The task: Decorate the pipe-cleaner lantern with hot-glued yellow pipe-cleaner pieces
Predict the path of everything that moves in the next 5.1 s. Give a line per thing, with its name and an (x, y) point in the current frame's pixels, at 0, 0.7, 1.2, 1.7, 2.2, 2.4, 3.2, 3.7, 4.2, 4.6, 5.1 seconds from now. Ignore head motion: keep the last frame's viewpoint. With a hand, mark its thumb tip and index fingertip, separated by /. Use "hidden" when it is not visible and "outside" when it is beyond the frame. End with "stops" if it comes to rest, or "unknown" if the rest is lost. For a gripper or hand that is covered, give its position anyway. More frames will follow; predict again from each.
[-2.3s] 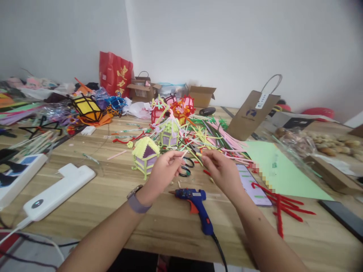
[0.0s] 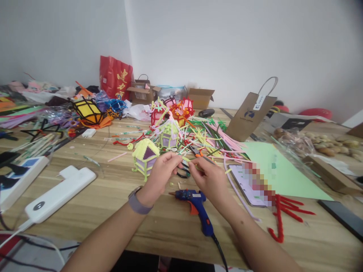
thin wooden stick: (178, 163) (177, 162) (173, 170) (175, 171) (176, 174) (176, 174) (175, 177) (174, 185) (181, 170) (179, 170) (186, 184)
yellow pipe-cleaner piece: (185, 159) (184, 164) (184, 163) (186, 163) (187, 161) (187, 162) (187, 158) (187, 161) (194, 159) (192, 166) (192, 165)
left hand: (182, 156)/(180, 165) (181, 157)/(176, 167) (181, 162)/(176, 171) (185, 162)/(183, 169) (189, 161)/(186, 168) (187, 160)/(182, 169) (186, 155)/(189, 166) (182, 157)/(179, 162) (183, 154)/(179, 154) (190, 162)/(189, 162) (190, 163)/(189, 168)
right hand: (192, 163)/(190, 168) (190, 167)/(190, 173) (188, 166)/(187, 171) (189, 166)/(183, 165) (188, 164)/(186, 165) (188, 164)/(188, 166) (191, 161)/(191, 160) (191, 162)/(189, 164) (198, 159)/(199, 165) (196, 165)/(197, 172) (194, 167)/(197, 174)

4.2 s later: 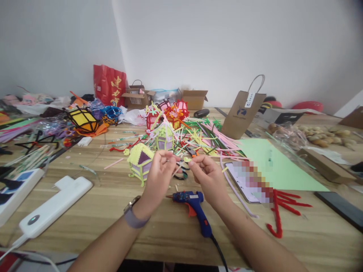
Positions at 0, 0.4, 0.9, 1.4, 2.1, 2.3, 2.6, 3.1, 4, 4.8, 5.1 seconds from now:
thin wooden stick: (175, 172) (172, 172) (179, 185) (175, 190) (176, 197) (176, 197) (192, 198) (187, 191) (180, 182) (165, 169) (168, 174)
yellow pipe-cleaner piece: (187, 160) (184, 167) (185, 167) (184, 168) (183, 165) (184, 164) (191, 163) (174, 160) (171, 157) (179, 157) (197, 141)
left hand: (175, 156)/(172, 156) (182, 164)/(182, 164) (182, 164)/(183, 170) (185, 165)/(179, 168) (184, 161)/(182, 168) (184, 163)/(185, 157) (172, 156)/(173, 172) (174, 160)/(172, 171) (174, 161)/(173, 154) (175, 166)/(174, 168) (179, 171)/(177, 173)
right hand: (189, 160)/(192, 166) (188, 166)/(190, 173) (186, 168)/(190, 175) (186, 173)/(185, 178) (184, 168)/(183, 174) (183, 168)/(179, 173) (191, 166)/(190, 174) (178, 169)/(176, 170) (174, 160)/(171, 163) (181, 151)/(189, 165) (199, 142)/(198, 150)

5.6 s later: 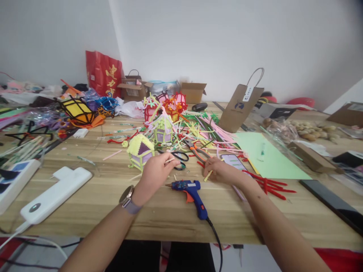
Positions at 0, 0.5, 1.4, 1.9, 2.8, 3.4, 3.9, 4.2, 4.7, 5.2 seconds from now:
thin wooden stick: (169, 161) (167, 155) (154, 173) (153, 173) (156, 182) stops
blue hot glue gun: (193, 193) (193, 193) (227, 153) (212, 155) (208, 160) stops
yellow pipe-cleaner piece: (209, 175) (190, 149) (187, 154) hidden hidden hidden hidden hidden hidden hidden
left hand: (178, 161)/(173, 167) (174, 159)/(169, 166) (167, 152)/(171, 154) (165, 149)/(169, 150) (178, 158)/(182, 166) (177, 160)/(181, 170) (178, 160)/(180, 170) (178, 161)/(181, 170) (178, 162)/(179, 171) (178, 161)/(178, 171)
right hand: (210, 174)/(205, 178) (196, 158)/(189, 155) (222, 167)/(240, 156) (210, 161)/(214, 161) (204, 156)/(201, 164) (202, 157)/(201, 167) stops

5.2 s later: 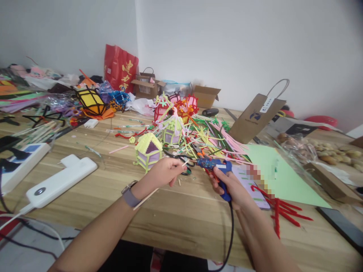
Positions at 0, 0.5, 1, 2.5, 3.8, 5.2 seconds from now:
thin wooden stick: (161, 186) (161, 186) (164, 186) (179, 157) (182, 165) (184, 184)
blue hot glue gun: (221, 170) (222, 170) (218, 171) (199, 191) stops
yellow pipe-cleaner piece: hidden hidden hidden (195, 153) (192, 162) (192, 179)
left hand: (186, 166)/(184, 176) (187, 167)/(184, 177) (190, 168)/(193, 172) (183, 158)/(184, 159) (190, 162)/(185, 172) (194, 178)/(183, 184)
right hand: (212, 166)/(210, 177) (212, 166)/(212, 178) (208, 168)/(208, 183) (200, 157)/(198, 157) (195, 167)/(193, 173) (194, 174)/(190, 179)

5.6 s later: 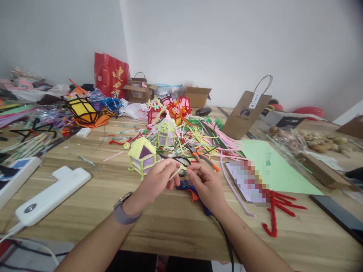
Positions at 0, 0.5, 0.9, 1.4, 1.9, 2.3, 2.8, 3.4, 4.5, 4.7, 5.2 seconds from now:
thin wooden stick: (174, 175) (173, 178) (179, 171) (172, 173) (164, 175) (170, 174) (175, 162) (201, 169) hidden hidden (200, 193)
yellow pipe-cleaner piece: (184, 168) (187, 165) (188, 172) (179, 164) (167, 156) (164, 157) (171, 154) (168, 159) (172, 162) (173, 164) (177, 175)
left hand: (178, 163)/(181, 172) (173, 157)/(175, 172) (185, 170)/(183, 169) (174, 165)/(174, 164) (164, 154)/(164, 154) (166, 157)/(165, 156) (165, 150)/(166, 151) (164, 154)/(160, 169) (170, 166)/(168, 176) (171, 164)/(170, 174) (178, 176)/(174, 182)
right hand: (187, 170)/(187, 173) (191, 167)/(191, 172) (192, 172)/(190, 175) (184, 170)/(184, 173) (168, 161)/(167, 165) (167, 162)/(162, 166) (179, 160)/(175, 157) (176, 163)/(170, 161) (176, 164)/(174, 168) (178, 163)/(175, 167) (178, 173)/(182, 182)

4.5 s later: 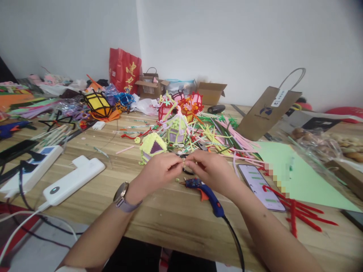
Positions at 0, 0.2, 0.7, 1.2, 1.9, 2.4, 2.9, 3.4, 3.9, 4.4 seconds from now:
thin wooden stick: hidden hidden (213, 194) (227, 223) (250, 194) (246, 195) (226, 153) (193, 151) (196, 179) (198, 162)
yellow pipe-cleaner piece: (184, 159) (184, 161) (188, 173) (189, 175) (187, 176) (186, 182) (190, 175) (189, 176) (208, 185) (209, 159)
left hand: (181, 164)/(179, 173) (183, 162)/(181, 171) (190, 174)/(185, 179) (192, 176)/(188, 181) (186, 171)/(185, 187) (188, 178)/(183, 190) (191, 179)/(186, 184) (192, 183)/(184, 186) (193, 179)/(197, 178) (197, 166)/(200, 165)
right hand: (187, 162)/(185, 166) (189, 161)/(187, 165) (190, 171)/(194, 181) (189, 173)/(191, 176) (193, 180)/(189, 182) (190, 185)/(187, 187) (192, 174)/(191, 184) (188, 170)/(190, 179) (202, 179)/(202, 189) (204, 164)/(207, 167)

